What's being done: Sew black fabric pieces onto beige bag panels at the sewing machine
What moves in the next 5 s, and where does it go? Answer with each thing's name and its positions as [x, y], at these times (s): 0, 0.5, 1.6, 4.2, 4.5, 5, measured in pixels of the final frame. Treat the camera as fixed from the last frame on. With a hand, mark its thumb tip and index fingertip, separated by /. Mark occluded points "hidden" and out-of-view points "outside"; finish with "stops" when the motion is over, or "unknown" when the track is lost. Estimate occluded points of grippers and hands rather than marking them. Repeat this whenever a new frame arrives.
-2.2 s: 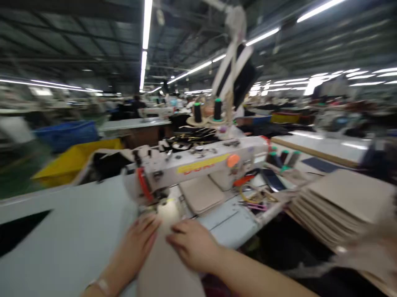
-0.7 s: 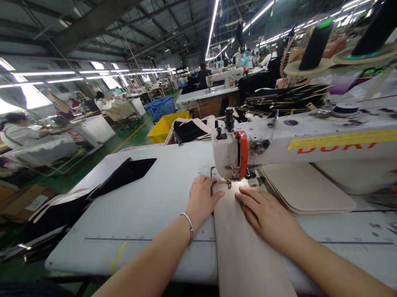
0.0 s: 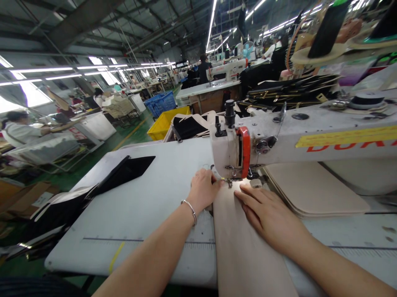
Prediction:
black fabric piece with zipper: [126, 172] [126, 172] [124, 169] hidden [143, 269] [212, 259]
beige bag panel: [248, 250] [248, 250] [239, 231] [249, 264] [250, 262] [264, 255]
left hand: [221, 181]/[215, 182] [219, 179]/[215, 181] [135, 177]/[139, 177] unknown
right hand: [246, 207]/[236, 193] [246, 207]/[236, 193] [248, 211]/[237, 194] [238, 206]/[232, 193] stops

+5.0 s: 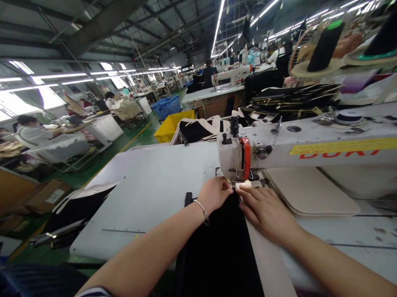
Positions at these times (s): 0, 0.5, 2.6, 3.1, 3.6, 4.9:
black fabric piece with zipper: [217, 252] [218, 247] [219, 233] [214, 206] [212, 189] [208, 163]
beige bag panel: [264, 250] [264, 247] [259, 231] [251, 206] [248, 193] [245, 185]
left hand: [231, 191]/[230, 193] [231, 191]/[231, 190] [237, 231]/[246, 213] [239, 266]/[251, 256] [236, 239]/[246, 233] [228, 191]/[235, 190]

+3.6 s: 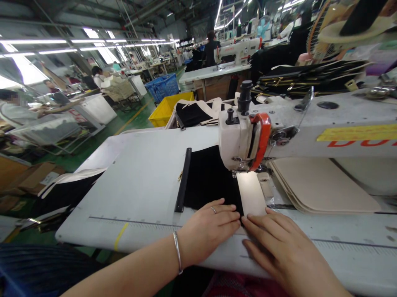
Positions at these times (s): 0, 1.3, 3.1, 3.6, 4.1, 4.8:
black fabric piece with zipper: [209, 178] [205, 150] [213, 151] [2, 185] [35, 204] [35, 204]
beige bag panel: [249, 184] [245, 175] [222, 124] [40, 154] [54, 181] [54, 181]
beige bag panel: [319, 185] [319, 185] hidden hidden [324, 184] [284, 226]
left hand: [233, 233]/[243, 226] [227, 181]/[233, 180] [197, 151]/[193, 153] [32, 174]/[18, 175] [123, 185]/[118, 177] [206, 212]/[212, 203]
right hand: [250, 241]/[242, 223] [242, 198]/[237, 182] unknown

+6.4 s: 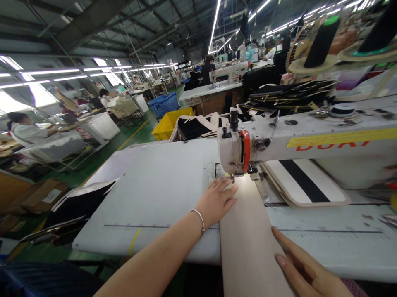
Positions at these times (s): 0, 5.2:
left hand: [236, 201]/[238, 189] [144, 188]/[146, 173]

